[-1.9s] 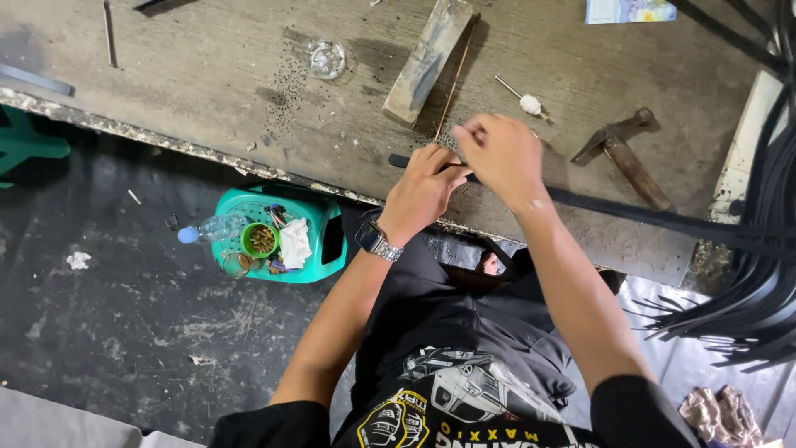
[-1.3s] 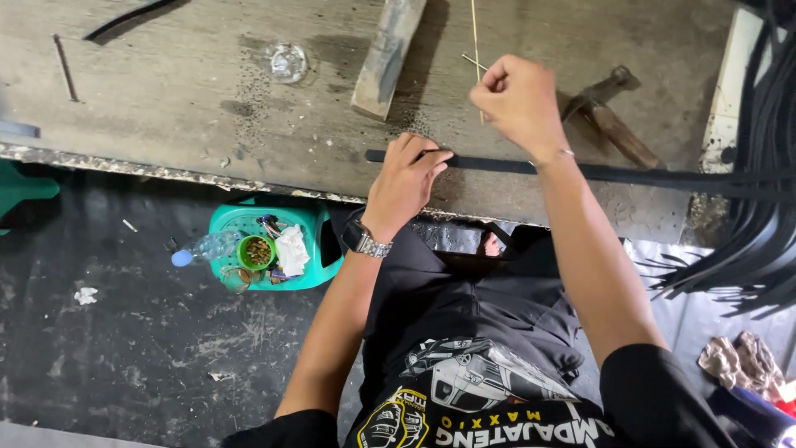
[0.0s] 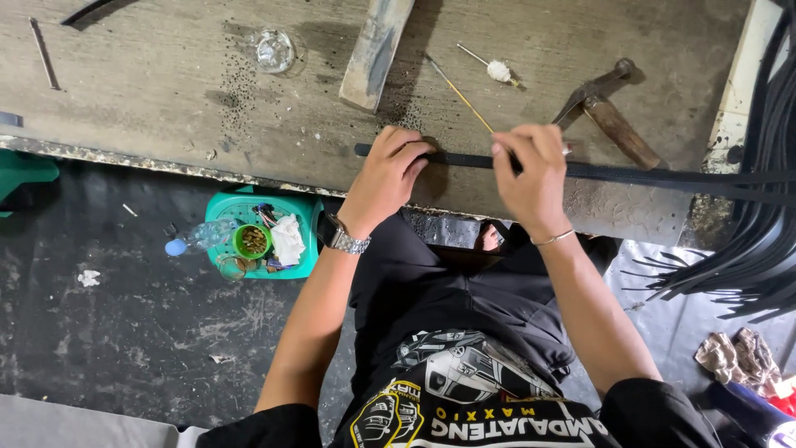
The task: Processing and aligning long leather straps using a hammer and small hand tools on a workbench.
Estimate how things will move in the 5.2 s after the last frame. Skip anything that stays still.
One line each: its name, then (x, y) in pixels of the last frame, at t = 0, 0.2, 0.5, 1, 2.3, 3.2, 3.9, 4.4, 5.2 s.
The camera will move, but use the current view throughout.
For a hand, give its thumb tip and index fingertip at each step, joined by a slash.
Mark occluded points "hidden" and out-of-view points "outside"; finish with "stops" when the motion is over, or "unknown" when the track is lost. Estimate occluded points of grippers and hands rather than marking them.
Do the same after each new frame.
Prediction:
thin wooden stick: (464, 101) (463, 100) (469, 104) (495, 108) (514, 133) (507, 142) (487, 150) (498, 148) (536, 147)
right hand: (493, 147)/(492, 142) (495, 141)/(503, 138) (493, 130)/(496, 123) (441, 143)/(443, 140) (462, 148)/(463, 147) (452, 152)/(460, 160) (447, 153)/(448, 156) (450, 155)/(452, 158) (471, 155)/(476, 160)

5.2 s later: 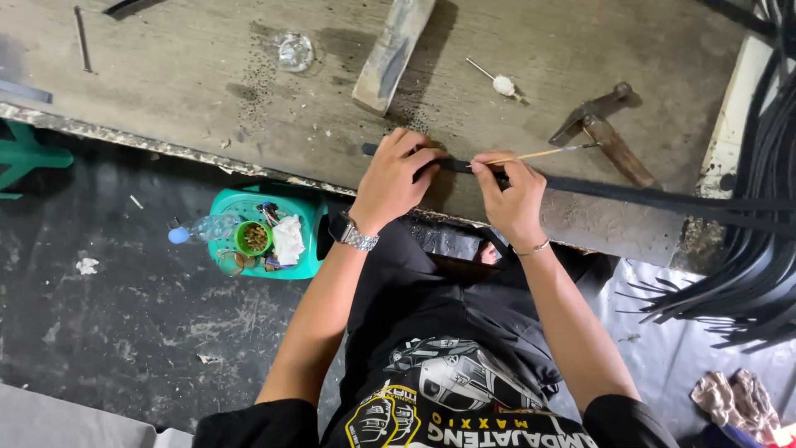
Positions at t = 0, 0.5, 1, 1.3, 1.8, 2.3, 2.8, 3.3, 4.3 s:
thin wooden stick: (537, 154) (524, 159) (537, 152) (548, 156) (549, 155) (461, 165) (456, 152) (548, 138) (556, 156)
right hand: (475, 160)/(479, 166) (473, 161)/(475, 164) (478, 161)/(478, 161) (493, 163)/(495, 164) (494, 162)/(495, 162) (476, 172)/(478, 164) (475, 168)/(481, 158) (484, 152)/(479, 157) (503, 158)/(496, 165)

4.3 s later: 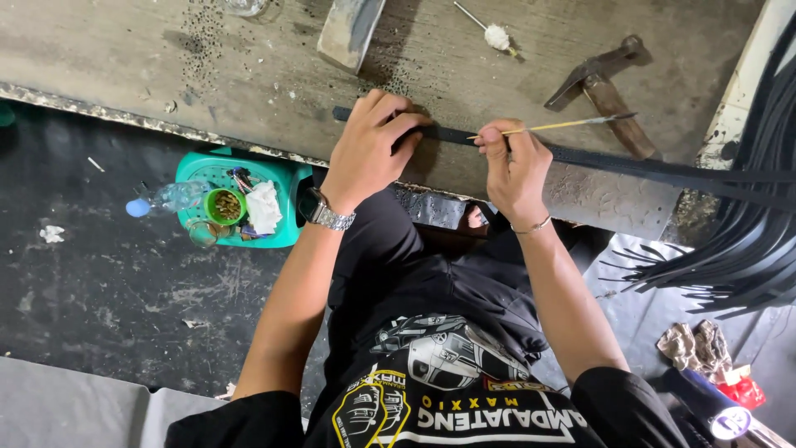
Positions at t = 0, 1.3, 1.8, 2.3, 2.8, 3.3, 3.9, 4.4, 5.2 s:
thin wooden stick: (551, 126) (567, 128) (570, 134) (556, 138) (549, 143) (542, 141) (534, 124) (573, 134) (592, 133)
left hand: (419, 131)/(422, 125) (426, 132)/(432, 126) (481, 144)/(482, 135) (485, 139)/(484, 130) (485, 136)/(485, 128) (484, 140)/(484, 130) stops
right hand: (492, 127)/(484, 134) (509, 131)/(499, 138) (514, 132)/(503, 140) (503, 135)/(498, 141) (499, 136)/(496, 142) (497, 136)/(496, 141) (499, 131)/(497, 140) (524, 137)/(514, 146) (533, 136)/(522, 141)

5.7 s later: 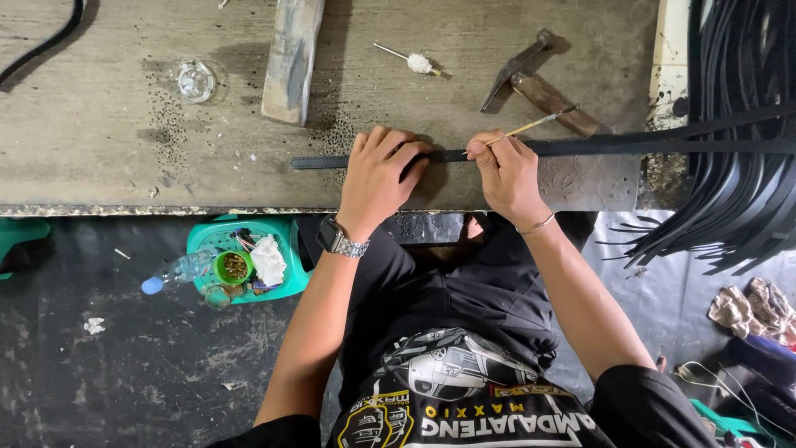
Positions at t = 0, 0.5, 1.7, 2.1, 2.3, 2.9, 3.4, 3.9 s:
thin wooden stick: (522, 128) (495, 137) (511, 183) (511, 177) (510, 180) (510, 179) (504, 177) (503, 179)
left hand: (427, 157)/(425, 153) (428, 158)/(425, 154) (432, 155)/(434, 149) (434, 155)/(434, 148) (433, 156)/(433, 149) (475, 159)/(472, 150) (473, 160)/(466, 149) (472, 160)/(464, 149)
right hand: (475, 142)/(470, 152) (468, 147)/(469, 154) (503, 157)/(504, 149) (505, 157)/(507, 152) (505, 158)/(509, 152) (501, 157)/(507, 151) (493, 157)/(501, 149) (491, 157)/(502, 151)

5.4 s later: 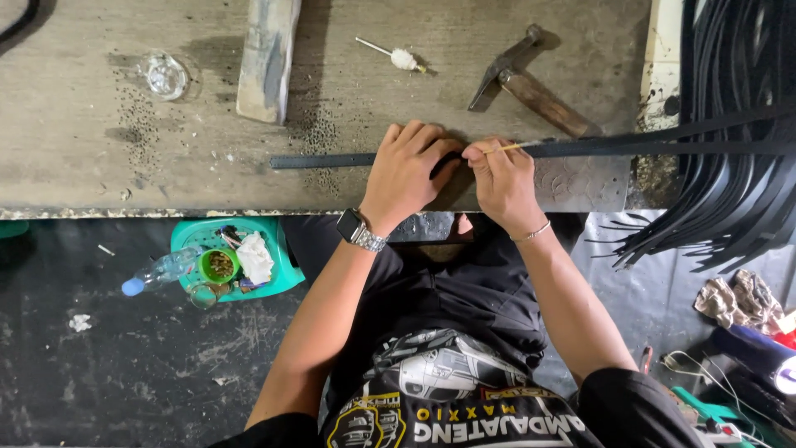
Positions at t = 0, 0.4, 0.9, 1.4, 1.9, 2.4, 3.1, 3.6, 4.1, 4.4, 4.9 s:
thin wooden stick: (507, 147) (551, 136) (545, 140) (557, 136) (566, 138) (546, 187) (529, 196) (528, 198) (528, 200) (528, 200) (570, 176)
left hand: (456, 159)/(456, 148) (458, 161)/(456, 151) (459, 162)/(459, 152) (462, 161)/(466, 153) (463, 161)/(467, 152) (463, 159)/(468, 152) (467, 157)/(465, 151) (465, 159)/(464, 151) (492, 161)/(496, 151) stops
right hand: (471, 150)/(468, 157) (495, 144)/(483, 155) (498, 146)/(489, 155) (503, 146)/(495, 155) (524, 143)/(509, 152) (525, 153)/(522, 147) (517, 157)/(515, 154) (518, 158)/(516, 155) (518, 159)/(516, 156) (517, 160)/(517, 156) (550, 155)/(534, 147)

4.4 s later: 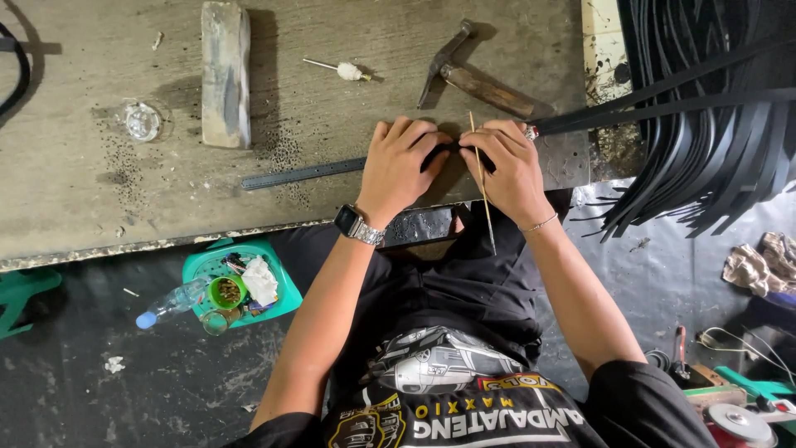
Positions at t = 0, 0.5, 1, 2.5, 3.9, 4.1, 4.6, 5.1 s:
thin wooden stick: (483, 183) (518, 152) (517, 133) (509, 164) (397, 63) (398, 69) (392, 82) (392, 82)
long black leather strap: (547, 126) (547, 126) (547, 126) (487, 130) (481, 121) stops
long black leather strap: (624, 116) (624, 116) (624, 116) (532, 134) (490, 139) (486, 138) (493, 150) (522, 126)
left hand: (447, 150)/(444, 141) (447, 150)/(443, 141) (447, 149)/(442, 140) (441, 143)/(436, 139) (324, 187)/(334, 171) (326, 184)/(332, 165) (333, 179)/(336, 166) (381, 179)/(379, 170)
right hand: (465, 146)/(463, 142) (493, 136)/(480, 131) (470, 139)/(458, 143) (472, 146)/(461, 140) (425, 111)/(427, 76) (446, 128)/(440, 114) (453, 159)/(450, 149) (519, 159)/(502, 159)

